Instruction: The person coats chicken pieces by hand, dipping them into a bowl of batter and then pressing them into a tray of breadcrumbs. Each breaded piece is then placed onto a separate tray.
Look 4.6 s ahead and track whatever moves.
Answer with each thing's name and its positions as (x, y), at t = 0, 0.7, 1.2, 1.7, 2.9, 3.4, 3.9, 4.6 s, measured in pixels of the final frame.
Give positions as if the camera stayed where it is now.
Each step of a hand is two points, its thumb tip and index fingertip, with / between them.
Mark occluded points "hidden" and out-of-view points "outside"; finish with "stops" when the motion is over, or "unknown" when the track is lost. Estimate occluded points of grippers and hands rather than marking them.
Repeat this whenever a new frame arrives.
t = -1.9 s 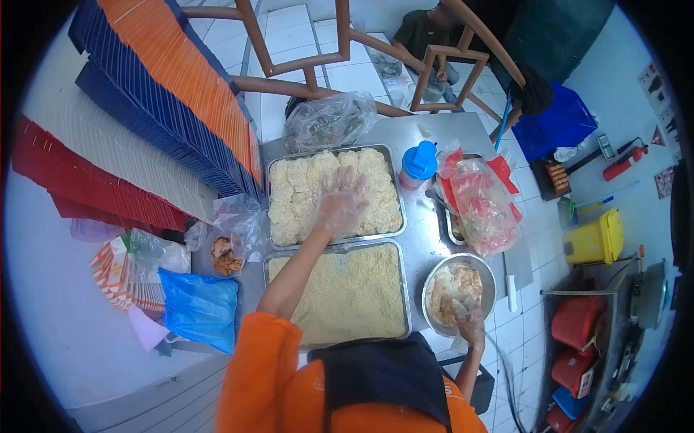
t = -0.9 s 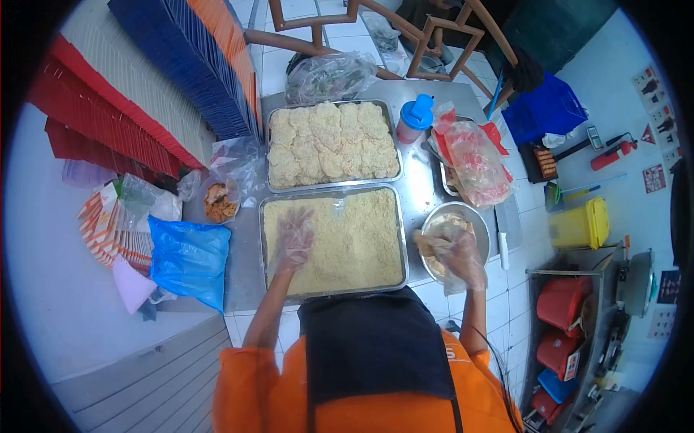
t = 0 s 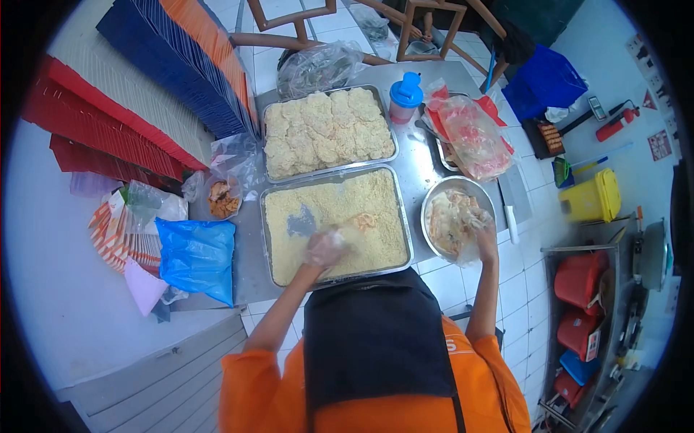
chicken fillet piece: hidden hidden hidden hidden (468, 211) (450, 236) (455, 232) (455, 233)
left hand: (347, 252)/(340, 230) (335, 241)/(324, 222) (360, 233)/(342, 206) (363, 214)/(349, 183) (379, 210)/(374, 190) (361, 219)/(356, 201) (361, 207)/(360, 186) (354, 224)/(336, 208)
right hand: (468, 215)/(467, 210) (466, 221)/(467, 217) (463, 223)/(465, 215) (437, 227)/(442, 214) (466, 220)/(472, 204) (455, 237)/(458, 226) (452, 238)/(455, 223) (451, 243)/(460, 227)

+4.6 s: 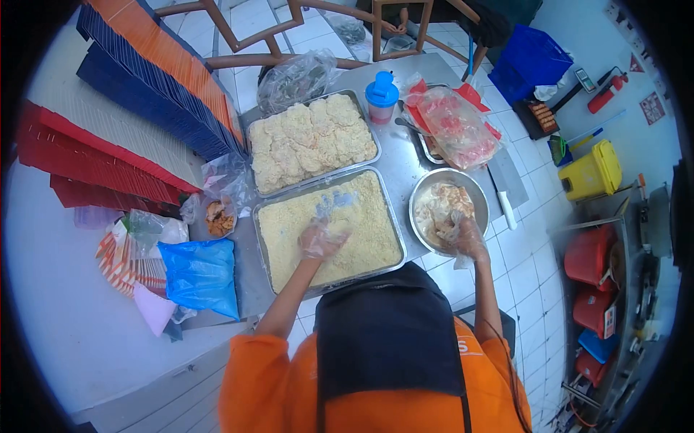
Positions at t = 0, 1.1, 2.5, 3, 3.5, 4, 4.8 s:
chicken fillet piece: (342, 222) (334, 225) hidden hidden hidden hidden (322, 216)
chicken fillet piece: (446, 226) (445, 229) (445, 224) (449, 218) (465, 205) (460, 215) (446, 227)
left hand: (345, 228)/(325, 215) (325, 250)/(299, 227) (338, 192)/(341, 179) (353, 208)/(353, 184) (347, 194)/(346, 188) (337, 199)/(334, 191) (333, 201)/(322, 192)
right hand: (442, 236)/(450, 220) (442, 229)/(451, 220) (448, 226)/(448, 213) (447, 222)/(452, 210) (463, 210)/(465, 199) (468, 208)/(471, 197) (449, 214)/(451, 204)

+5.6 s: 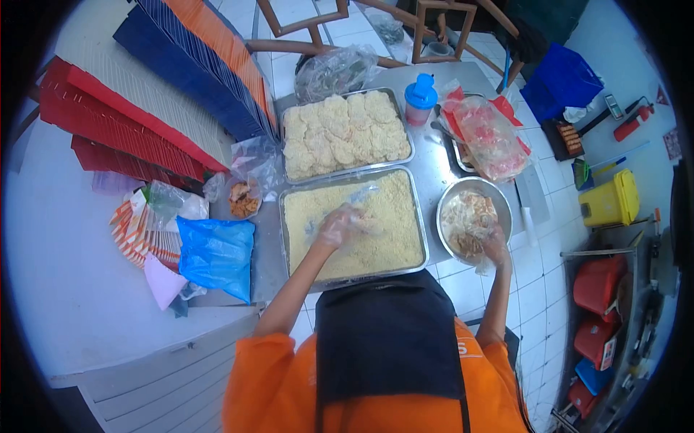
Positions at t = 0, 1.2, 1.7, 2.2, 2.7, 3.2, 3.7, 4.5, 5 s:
chicken fillet piece: (359, 224) (379, 125) (395, 125) (395, 133) hidden hidden hidden hidden hidden
chicken fillet piece: (473, 242) (472, 247) (468, 249) (470, 248) (481, 234) (377, 227) (372, 229) stops
left hand: (365, 224)/(361, 210) (389, 117)/(377, 123) (409, 124)/(397, 99) (416, 132)/(402, 108) (409, 132)/(401, 102) (355, 257)/(333, 214) (352, 243)/(343, 221) (352, 247)/(337, 220) (390, 232)/(372, 203)
right hand: (472, 229)/(478, 218) (474, 233)/(481, 223) (474, 238)/(480, 229) (478, 231)/(483, 219) (483, 226)/(491, 204) (378, 230)/(378, 213) (456, 210)/(455, 195) (475, 225)/(480, 212) (471, 223)/(475, 210)

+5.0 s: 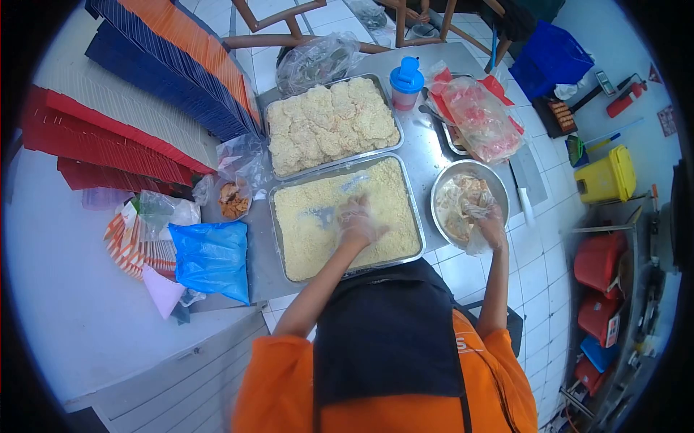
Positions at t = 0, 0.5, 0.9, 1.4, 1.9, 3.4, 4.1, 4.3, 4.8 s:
chicken fillet piece: hidden hidden hidden hidden hidden (483, 200) (465, 205) (472, 202) (488, 207)
left hand: (384, 222)/(363, 193) (363, 215)/(352, 180) (383, 211)/(387, 177) (357, 216)/(360, 201) (371, 197)/(371, 179) (364, 184)/(359, 178) (367, 184)/(362, 182) (365, 184)/(362, 184) (363, 191)/(360, 185)
right hand: (466, 208)/(470, 194) (469, 209)/(473, 196) (472, 211)/(477, 197) (477, 210)/(480, 199) (479, 210)/(484, 200) (484, 203)/(484, 197) (466, 210)/(463, 200) (474, 198)/(473, 199) (495, 205)/(491, 192)

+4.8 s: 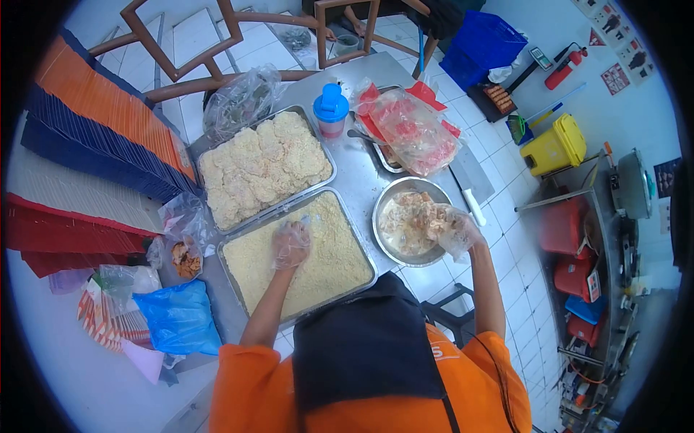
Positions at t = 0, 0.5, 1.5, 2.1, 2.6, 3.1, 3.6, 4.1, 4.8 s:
chicken fillet piece: (433, 221) (422, 230) (415, 233) (416, 232) (417, 231) (422, 218) (427, 221) (422, 222) (415, 234)
left hand: (306, 231)/(301, 225) (306, 231)/(301, 228) (304, 262)/(287, 241) (297, 269)/(283, 256) (333, 227)/(323, 197) (343, 238)/(342, 203) (310, 235)/(299, 212) (314, 234)/(305, 214) (289, 254)/(287, 243)
right hand: (440, 218)/(434, 205) (423, 222)/(422, 213) (409, 230)/(421, 221) (408, 228)/(420, 220) (414, 233)/(420, 221) (414, 217)/(417, 209) (420, 220)/(424, 210) (417, 225)/(424, 212) (416, 230)/(424, 219)

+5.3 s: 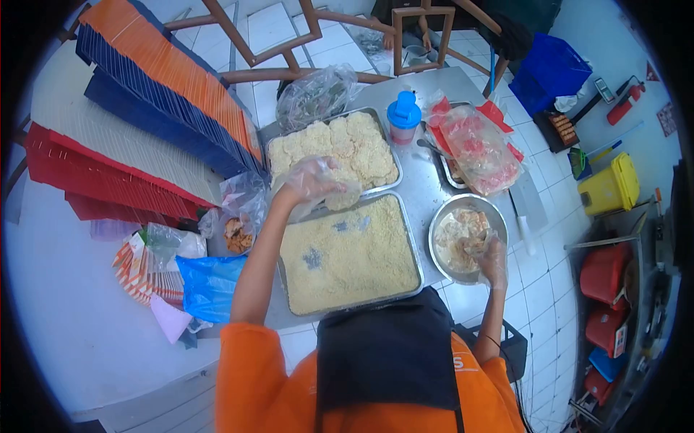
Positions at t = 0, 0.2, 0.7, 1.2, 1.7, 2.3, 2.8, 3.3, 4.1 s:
chicken fillet piece: (342, 191) (342, 165) (347, 159) hidden hidden hidden hidden hidden hidden
chicken fillet piece: (468, 249) (471, 246) (471, 239) (467, 239) (363, 258) (363, 258) (363, 258) (363, 258) hidden
left hand: (340, 185)/(333, 165) (348, 154)/(335, 139) (372, 160)/(357, 129) (361, 155)/(346, 127) (349, 279)/(336, 240) (360, 277)/(345, 254) (360, 282)/(341, 238) (356, 258)/(350, 241) (380, 266)/(371, 235)
right hand: (470, 246)/(482, 236) (470, 245)/(482, 234) (471, 242)/(480, 230) (471, 243)/(471, 234) (367, 239)/(382, 232) (485, 242)/(485, 239) (474, 243)/(476, 236) stops

